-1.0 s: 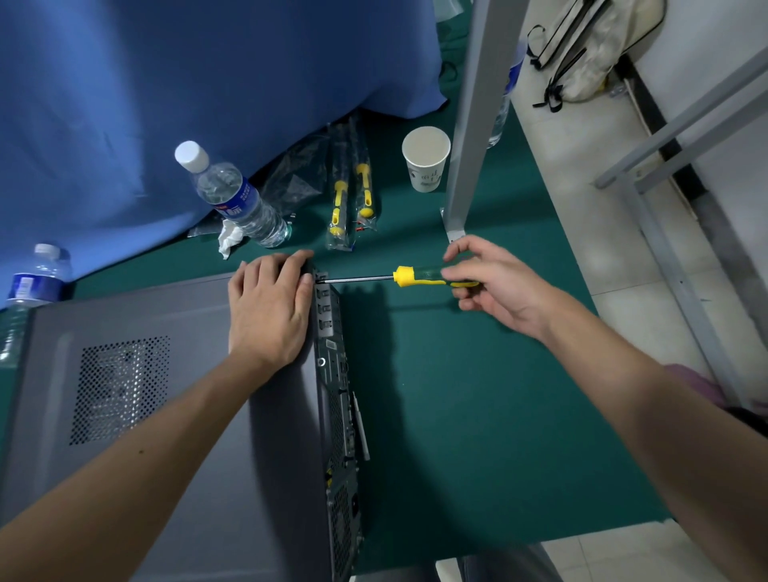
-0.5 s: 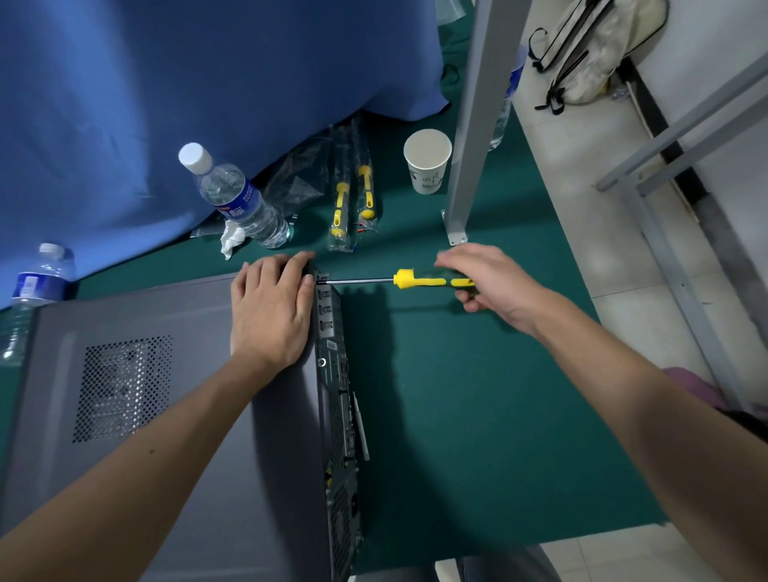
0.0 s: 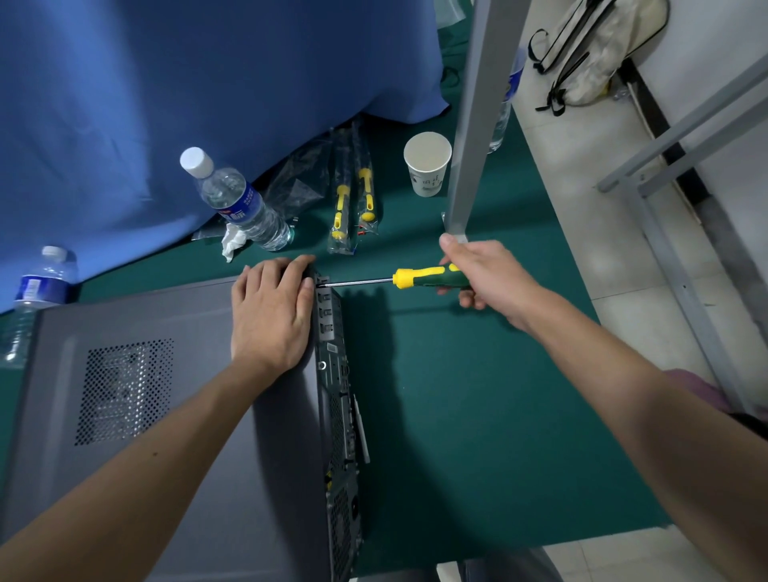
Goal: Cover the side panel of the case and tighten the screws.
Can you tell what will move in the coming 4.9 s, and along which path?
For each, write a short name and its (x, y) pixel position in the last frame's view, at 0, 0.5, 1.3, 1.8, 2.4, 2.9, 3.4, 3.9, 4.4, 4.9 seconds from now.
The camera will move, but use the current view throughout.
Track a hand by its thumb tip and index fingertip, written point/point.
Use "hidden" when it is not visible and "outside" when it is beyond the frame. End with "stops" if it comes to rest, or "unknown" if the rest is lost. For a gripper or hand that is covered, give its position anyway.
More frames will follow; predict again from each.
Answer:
yellow and green screwdriver: (414, 278) (412, 272) (410, 273) (411, 277) (411, 273) (431, 280) (410, 439) (375, 484) stops
left hand: (304, 278)/(303, 259) (300, 277)/(303, 258) (293, 277)/(299, 259) (294, 277)/(301, 261) (295, 278)/(302, 262) (297, 277)/(301, 259) (261, 420)/(256, 370) (53, 533)/outside (65, 536)/(23, 490) (72, 544)/(23, 493)
right hand: (443, 243)/(444, 263) (442, 248)/(444, 257) (437, 253)/(440, 258) (438, 253)/(443, 275) (436, 259)/(441, 263) (453, 281)/(459, 296) (396, 462)/(422, 460) (249, 545)/(301, 468) (281, 519)/(329, 453) (276, 548)/(327, 478)

